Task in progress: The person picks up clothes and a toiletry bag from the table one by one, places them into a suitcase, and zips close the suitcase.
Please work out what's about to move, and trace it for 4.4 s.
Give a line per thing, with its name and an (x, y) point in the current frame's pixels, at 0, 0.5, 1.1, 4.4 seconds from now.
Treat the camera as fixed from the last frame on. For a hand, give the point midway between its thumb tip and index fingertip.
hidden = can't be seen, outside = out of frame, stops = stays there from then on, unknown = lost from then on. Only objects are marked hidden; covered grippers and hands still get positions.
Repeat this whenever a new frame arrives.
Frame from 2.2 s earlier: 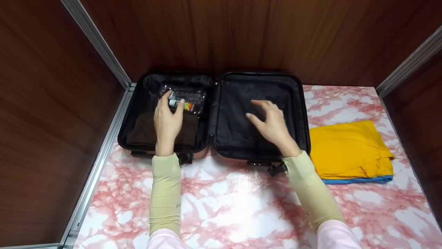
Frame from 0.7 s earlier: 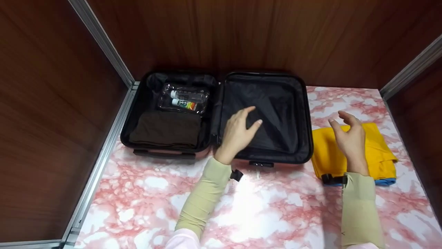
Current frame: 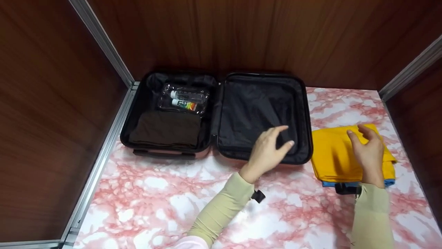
left hand: (294, 132) (324, 152) (329, 171) (333, 163)
right hand: (359, 125) (373, 132) (383, 138) unknown

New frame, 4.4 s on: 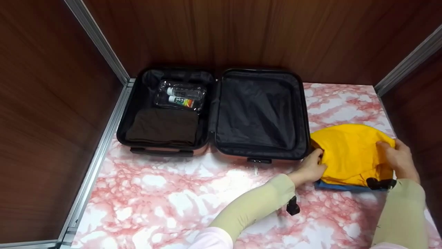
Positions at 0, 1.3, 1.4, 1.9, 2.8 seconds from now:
folded yellow garment: (353, 154) (358, 141) (359, 139) (357, 135) (345, 122)
left hand: (330, 158) (336, 141) (336, 140) (330, 133) (314, 118)

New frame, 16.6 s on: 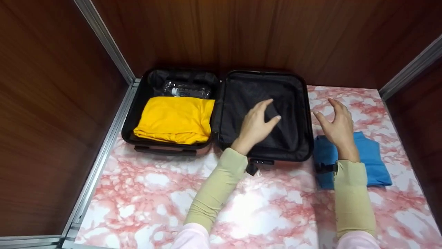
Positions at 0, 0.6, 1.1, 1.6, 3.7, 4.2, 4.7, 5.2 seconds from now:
folded blue garment: (352, 161) (352, 161) (352, 161) (352, 161) hidden (346, 161) (353, 151) (356, 139)

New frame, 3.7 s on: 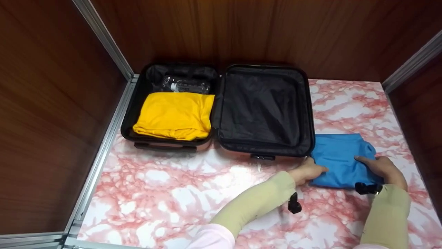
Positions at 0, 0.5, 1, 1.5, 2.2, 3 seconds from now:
folded blue garment: hidden (347, 156) (355, 146) (358, 134) (347, 124) hidden

